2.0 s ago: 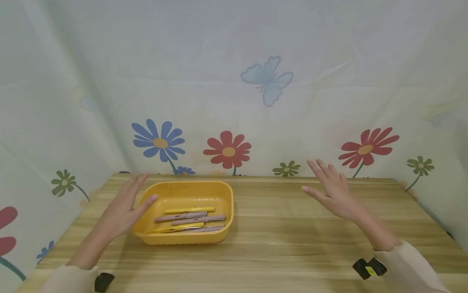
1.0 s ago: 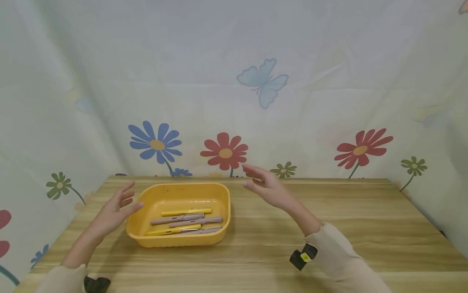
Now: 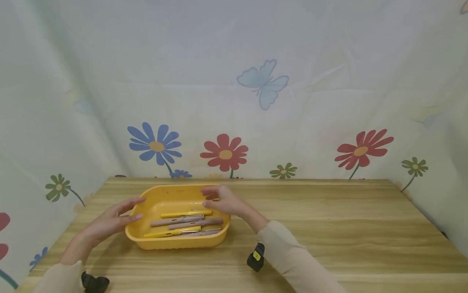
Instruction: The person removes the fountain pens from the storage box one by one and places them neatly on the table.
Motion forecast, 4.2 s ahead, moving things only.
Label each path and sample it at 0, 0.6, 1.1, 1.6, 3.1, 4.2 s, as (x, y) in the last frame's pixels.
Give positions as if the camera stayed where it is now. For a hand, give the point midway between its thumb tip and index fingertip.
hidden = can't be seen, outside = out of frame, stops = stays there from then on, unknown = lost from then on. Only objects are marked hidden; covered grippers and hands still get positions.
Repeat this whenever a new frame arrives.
yellow fountain pen: (186, 214) (186, 214) (186, 214) (186, 214) (203, 188) (251, 180)
right hand: (198, 196) (189, 205) (193, 208) (196, 211) (214, 186) (257, 179)

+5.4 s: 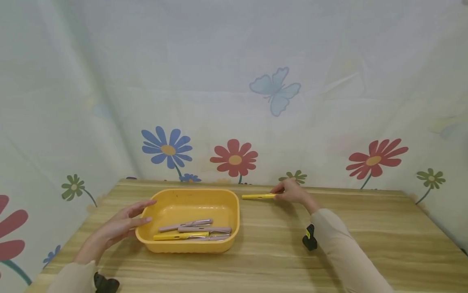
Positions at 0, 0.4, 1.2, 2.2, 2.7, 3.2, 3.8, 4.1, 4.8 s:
right hand: (268, 194) (265, 197) (265, 199) (264, 191) (257, 181) (246, 186) (226, 195) (216, 200) (199, 213)

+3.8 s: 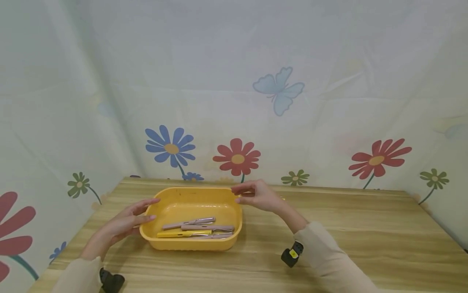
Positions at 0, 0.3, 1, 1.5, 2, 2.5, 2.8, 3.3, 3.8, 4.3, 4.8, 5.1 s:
lilac fountain pen: (189, 223) (189, 223) (189, 223) (189, 223) (188, 223) (193, 217) (193, 217) (193, 217) (194, 216) (192, 214) (197, 209) (204, 206)
right hand: (229, 194) (219, 199) (202, 212) (199, 217) (198, 218) (195, 218) (196, 219) (200, 220) (198, 218) (197, 210) (205, 206) (213, 203)

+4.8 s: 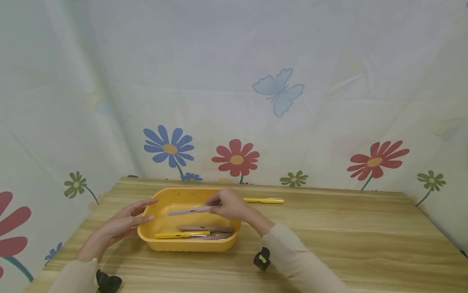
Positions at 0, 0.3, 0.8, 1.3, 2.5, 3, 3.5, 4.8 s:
lilac fountain pen: (195, 210) (202, 206) (220, 200) (236, 195) (272, 197) (269, 205) (265, 209) (263, 214)
right hand: (203, 207) (212, 203) (229, 198) (245, 193) (278, 196) (276, 202) (271, 205) (267, 212)

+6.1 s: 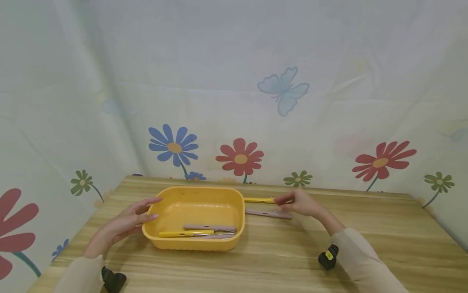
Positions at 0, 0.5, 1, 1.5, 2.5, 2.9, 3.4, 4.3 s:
right hand: (272, 203) (258, 199) (235, 203) (216, 216) (209, 226) (209, 224) unknown

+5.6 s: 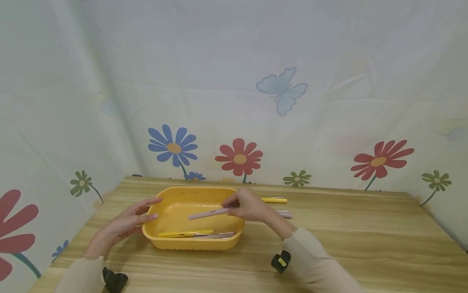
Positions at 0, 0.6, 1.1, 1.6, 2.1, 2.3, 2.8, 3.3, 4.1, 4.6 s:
lilac fountain pen: (214, 212) (233, 208) (247, 207) (260, 206) (271, 213) (272, 216) (273, 223) (271, 226) (269, 230) (268, 231)
right hand: (220, 209) (239, 205) (254, 204) (267, 204) (278, 212) (278, 215) (275, 220) (273, 223) (272, 228) (271, 229)

